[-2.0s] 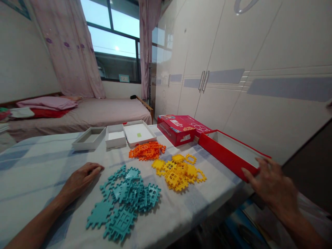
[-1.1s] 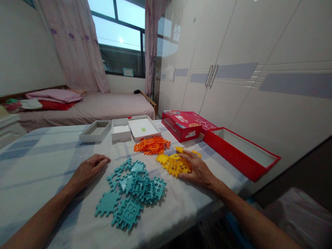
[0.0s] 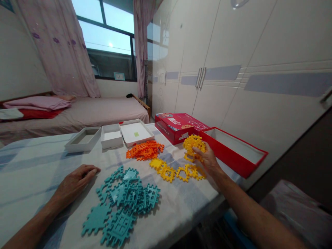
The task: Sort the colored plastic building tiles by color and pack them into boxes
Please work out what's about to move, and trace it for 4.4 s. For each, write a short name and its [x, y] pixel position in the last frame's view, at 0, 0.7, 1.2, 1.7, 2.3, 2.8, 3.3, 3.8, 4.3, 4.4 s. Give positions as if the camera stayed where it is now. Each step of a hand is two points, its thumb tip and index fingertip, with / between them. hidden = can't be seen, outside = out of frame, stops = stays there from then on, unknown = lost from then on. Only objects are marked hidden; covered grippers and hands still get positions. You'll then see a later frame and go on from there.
bunch of yellow tiles: [194, 145] [226, 143] hidden hidden hidden hidden hidden hidden hidden hidden
yellow ring tile: [190, 158] [190, 158] [189, 156] [194, 157] [194, 169] [196, 168] [201, 161] hidden hidden hidden
right hand: [195, 146]/[198, 141] [226, 134]/[230, 128] [189, 158]/[188, 153] [191, 162]/[191, 152] [194, 174]/[193, 165] [198, 174]/[195, 162] [204, 166]/[202, 153] [225, 142]/[225, 135] [201, 182]/[201, 173] [200, 177]/[201, 171]

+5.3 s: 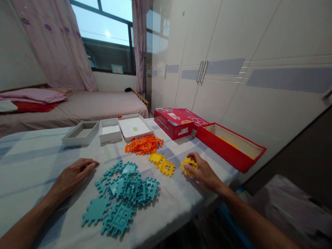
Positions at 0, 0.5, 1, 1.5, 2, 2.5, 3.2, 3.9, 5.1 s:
yellow window tile: [167, 168] [167, 168] [167, 168] [167, 168] [170, 169] [156, 161] [160, 163] [224, 138] hidden
small yellow tile: [161, 163] [161, 163] [161, 162] [171, 151] [170, 167] hidden hidden hidden hidden
right hand: [188, 163]/[189, 156] [210, 132]/[213, 127] [154, 164]/[159, 157] [168, 147]/[170, 149] [167, 172]/[168, 167] [151, 161]/[155, 154] [155, 161]/[158, 156] [216, 135]/[219, 132] [150, 131]/[146, 129]

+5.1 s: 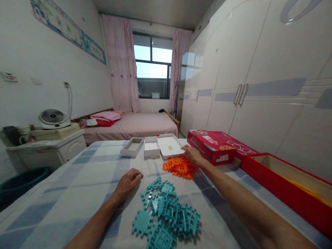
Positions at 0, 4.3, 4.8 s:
large white patterned box lid: [171, 147] hidden [258, 159]

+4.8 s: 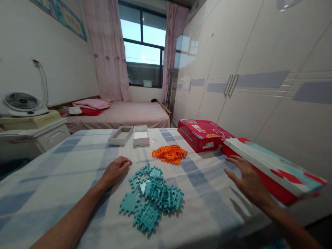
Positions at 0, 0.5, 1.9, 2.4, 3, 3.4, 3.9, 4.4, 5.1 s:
small white box: [141, 136] [141, 136] [142, 135] [140, 144] [142, 150] stops
bunch of orange tiles: [170, 152] [170, 152] [170, 152] [170, 152] [170, 152] [170, 151] [170, 151] [161, 133] [143, 150]
left hand: [131, 163]/[131, 166] [131, 163]/[131, 165] [140, 145]/[142, 137] [135, 152]/[139, 149] [135, 162]/[139, 158] [135, 163]/[138, 161] [135, 163]/[139, 161] [134, 163]/[139, 158] [135, 163]/[139, 157]

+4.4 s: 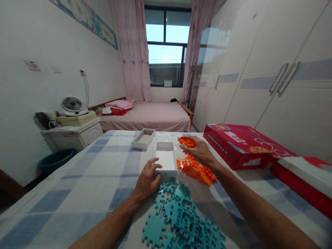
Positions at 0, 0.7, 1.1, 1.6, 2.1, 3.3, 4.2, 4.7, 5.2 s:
bunch of orange tiles: [187, 142] [165, 158] [165, 158] [165, 158] [165, 158] hidden hidden hidden hidden
orange ring tile: hidden [207, 170] [206, 170] [208, 166] [176, 143] [163, 156] [165, 154] [165, 154] hidden
orange window tile: hidden [189, 164] [189, 164] [189, 164] [189, 164] hidden [190, 163] [197, 158] [164, 160]
left hand: [157, 175]/[162, 170] [158, 174]/[162, 168] [158, 174]/[162, 169] [158, 174]/[162, 169] [159, 170]/[160, 161] [157, 167]/[162, 166] [157, 167]/[162, 167] [157, 167]/[162, 166] [155, 165]/[159, 159]
right hand: [182, 145]/[181, 139] [204, 162]/[207, 156] [200, 173]/[202, 161] [206, 168]/[206, 164] [174, 144]/[176, 147] [169, 157]/[168, 159] [186, 166]/[190, 155] [195, 161]/[196, 151] [166, 154]/[168, 143]

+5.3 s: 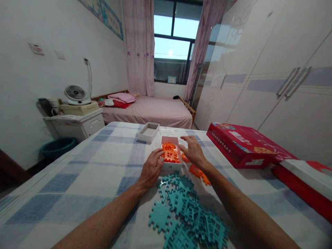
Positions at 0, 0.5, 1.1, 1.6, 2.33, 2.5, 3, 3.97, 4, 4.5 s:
orange openwork tile: [185, 158] [187, 156] [167, 147] [169, 147] hidden hidden hidden hidden hidden hidden
solid orange tile: [206, 179] hidden hidden [209, 179] [214, 178] [216, 172] [169, 151] stops
small orange openwork tile: [196, 171] [196, 171] [196, 171] [196, 171] [196, 171] [196, 171] [196, 171] [170, 140] [170, 140] [168, 147]
right hand: [179, 146]/[180, 139] [186, 158]/[185, 151] [166, 142]/[169, 138] [200, 172]/[201, 159] [207, 174]/[209, 170] [208, 164]/[209, 164] [175, 141]/[175, 141] [173, 141]/[173, 135] [172, 141]/[173, 135] [170, 145]/[168, 145]

